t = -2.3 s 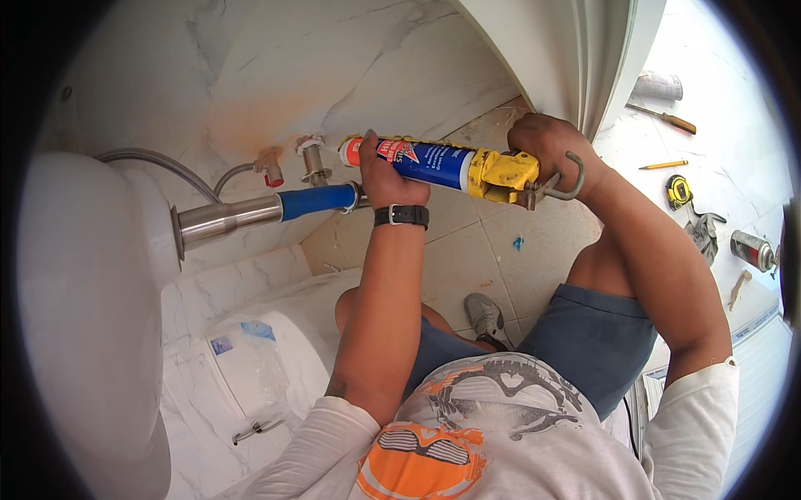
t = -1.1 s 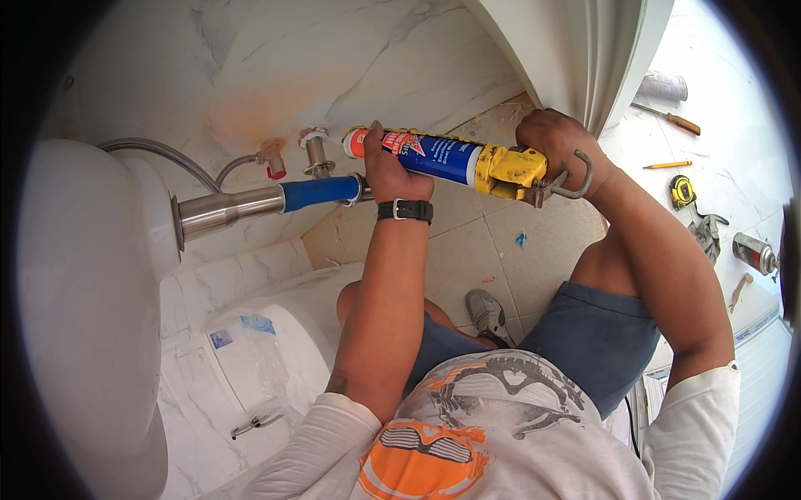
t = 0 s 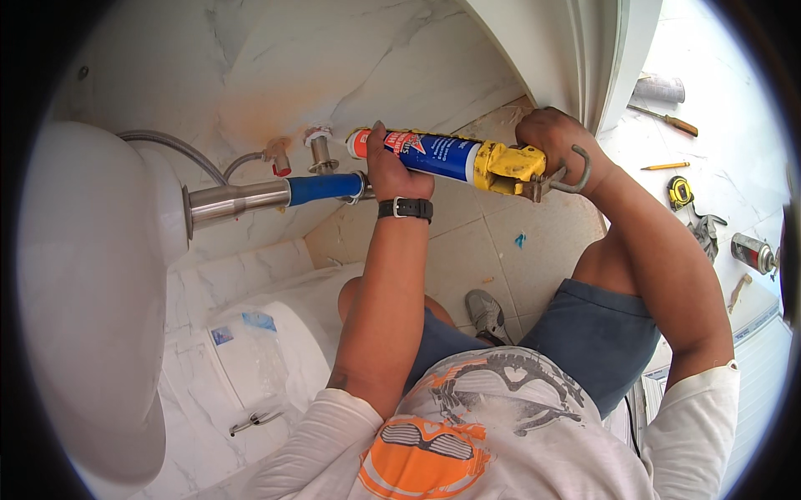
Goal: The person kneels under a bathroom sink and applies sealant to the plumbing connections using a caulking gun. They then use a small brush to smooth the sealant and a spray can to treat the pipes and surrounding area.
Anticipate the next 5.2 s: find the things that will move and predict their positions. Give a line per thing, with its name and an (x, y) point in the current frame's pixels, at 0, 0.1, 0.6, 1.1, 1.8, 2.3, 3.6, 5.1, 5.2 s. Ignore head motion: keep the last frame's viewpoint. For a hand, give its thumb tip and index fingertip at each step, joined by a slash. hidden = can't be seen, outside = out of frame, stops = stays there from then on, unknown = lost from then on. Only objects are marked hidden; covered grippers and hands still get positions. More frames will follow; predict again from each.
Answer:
yellow caulking gun with sealant tube: (453, 157) (452, 158) (451, 158) (455, 152) (454, 152) (452, 158) (765, 343) (725, 194) (717, 189)
left hand: (374, 123)/(386, 127) (375, 123)/(387, 129) (374, 120)/(387, 126) (377, 116)/(388, 121) (378, 114)/(389, 120) (378, 115)/(392, 124) (709, 332)/(730, 247) unknown
right hand: (529, 160)/(530, 146) (528, 161)/(529, 146) (527, 162)/(530, 148) (527, 163)/(536, 147) (534, 168)/(537, 148) (530, 175)/(530, 150) (688, 329)/(713, 280) (707, 183)/(722, 195) (700, 181)/(718, 193)

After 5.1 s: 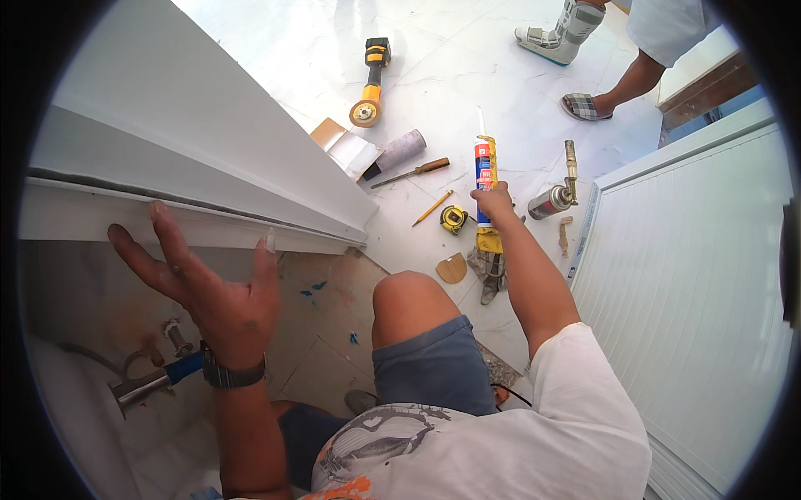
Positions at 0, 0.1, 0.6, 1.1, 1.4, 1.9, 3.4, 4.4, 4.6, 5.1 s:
small brown cardboard piece: (452, 267) (452, 267) (452, 267) (451, 265) (449, 255) (299, 401) outside outside outside outside
left hand: (263, 239)/(158, 205) (274, 227)/(169, 184) (302, 226)/(218, 144) (319, 218)/(233, 141) (316, 232)/(235, 158) (331, 335)/(338, 336) (246, 435)/(254, 426) (273, 427)/(274, 419) (267, 425)/(269, 416) (244, 421)/(249, 417)
right hand: (473, 193)/(496, 188) (473, 193)/(497, 188) (471, 188)/(484, 178) (450, 277)/(462, 266) (450, 252)/(453, 247) (346, 324)/(352, 300) (255, 442)/(263, 427) (260, 419)/(268, 415) (265, 418)/(274, 413) (249, 426)/(244, 414)

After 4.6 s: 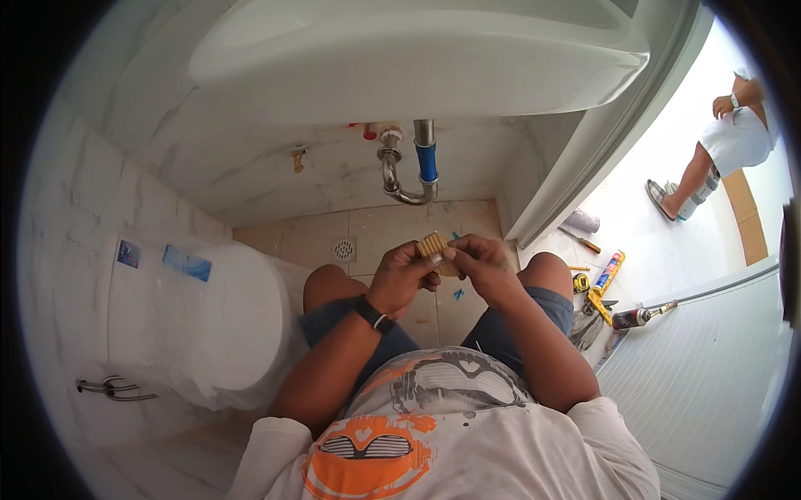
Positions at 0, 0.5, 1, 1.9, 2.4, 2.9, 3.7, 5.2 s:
small brown cardboard piece: (436, 249) (387, 234) (351, 236) (424, 122) (409, 122) (407, 123) hidden (414, 129)
left hand: (438, 258)/(441, 256) (416, 238)/(420, 239) (416, 244)/(412, 234) (399, 230)/(395, 227) (408, 225)/(401, 226) (410, 224)/(402, 224) (407, 226)/(400, 222) (405, 213)/(398, 207)
right hand: (448, 251)/(448, 257) (430, 242)/(436, 231) (417, 245)/(420, 234) (431, 120)/(436, 120) (399, 126)/(409, 121) (392, 128)/(396, 114) (396, 130)/(398, 118) (421, 127)/(421, 122)

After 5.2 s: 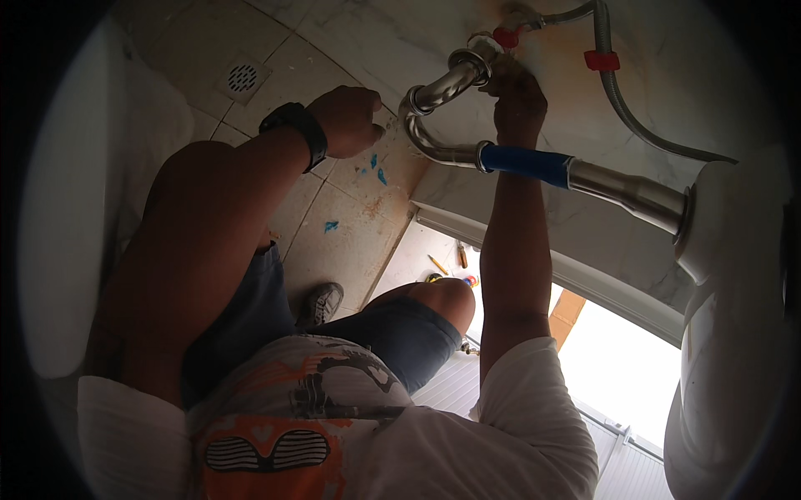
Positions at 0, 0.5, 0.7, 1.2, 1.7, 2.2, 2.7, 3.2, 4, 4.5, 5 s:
small brown cardboard piece: (496, 65) (498, 71) (497, 73) (496, 75) (457, 123) (423, 167) (396, 205) (384, 109) (392, 71) (462, 30) (478, 29)
left hand: (376, 128)/(369, 106) (376, 131)/(368, 109) (376, 129)/(367, 107) (376, 129)/(368, 106) (376, 130)/(368, 107) (375, 128)/(367, 106) (356, 147)/(343, 140) (387, 111)/(388, 117) (382, 83)/(383, 81) (454, 35)/(451, 25) (459, 28)/(464, 22)
right hand: (500, 71)/(503, 65) (498, 76)/(496, 66) (491, 76)/(491, 66) (487, 73)/(488, 64) (478, 77)/(477, 68) (468, 85)/(471, 76) (401, 204)/(400, 207) (375, 121)/(386, 111) (376, 99)/(392, 89) (418, 268)/(423, 251) (442, 300)/(442, 289)

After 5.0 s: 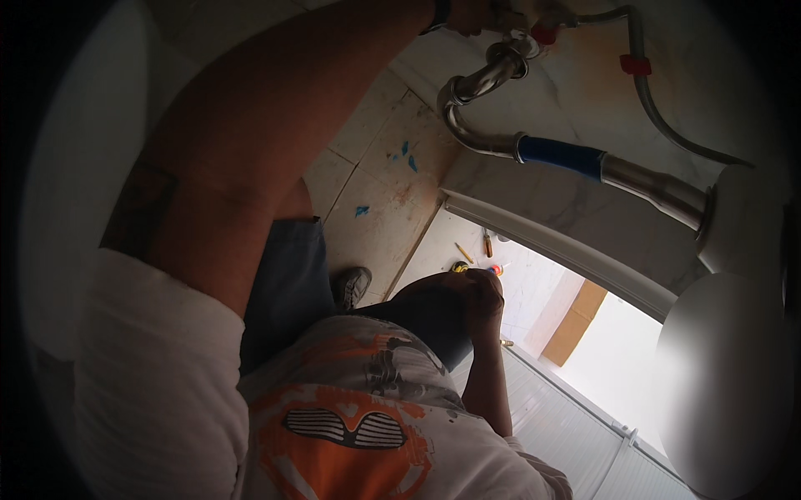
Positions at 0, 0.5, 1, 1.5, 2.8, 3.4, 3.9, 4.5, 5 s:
small brown cardboard piece: (511, 22) (514, 21) (514, 23) (511, 22) (491, 38) (497, 49) (496, 55) (455, 67) (395, 63)
left hand: (493, 20)/(497, 15) (503, 20)/(504, 15) (505, 18)/(506, 17) (501, 17)/(501, 17) (489, 38)/(486, 41) (488, 52)/(495, 52) (498, 61)/(503, 62) (452, 73)/(444, 68) (395, 74)/(399, 68)
right hand: (471, 286)/(471, 276) (468, 287)/(471, 276) (469, 287)/(471, 273) (469, 287)/(470, 274) (466, 287)/(469, 277) (468, 291)/(471, 278) (468, 291)/(472, 279) (467, 287)/(473, 274) (426, 204)/(431, 190)

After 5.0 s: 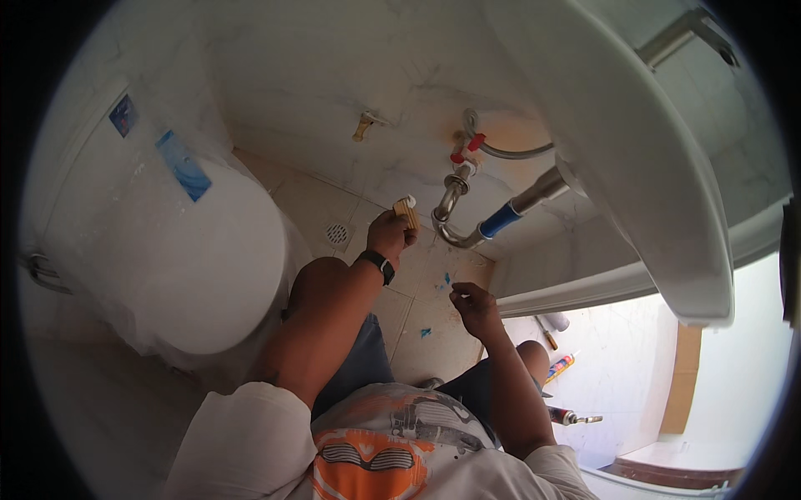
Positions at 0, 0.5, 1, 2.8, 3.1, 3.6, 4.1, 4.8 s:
small brown cardboard piece: (405, 212) (491, 288) (500, 242) (456, 168) (463, 162) hidden hidden hidden
left hand: (407, 219)/(410, 215) (484, 292)/(490, 289) (494, 253)/(493, 249) (353, 284)/(357, 267) (354, 281)/(357, 264) stops
right hand: (453, 298)/(456, 289) (497, 308)/(493, 300) (508, 249)/(504, 244) (455, 178)/(454, 176) (464, 177)/(458, 173) (466, 174)/(461, 170) (470, 169)/(466, 167) (480, 163)/(478, 162)

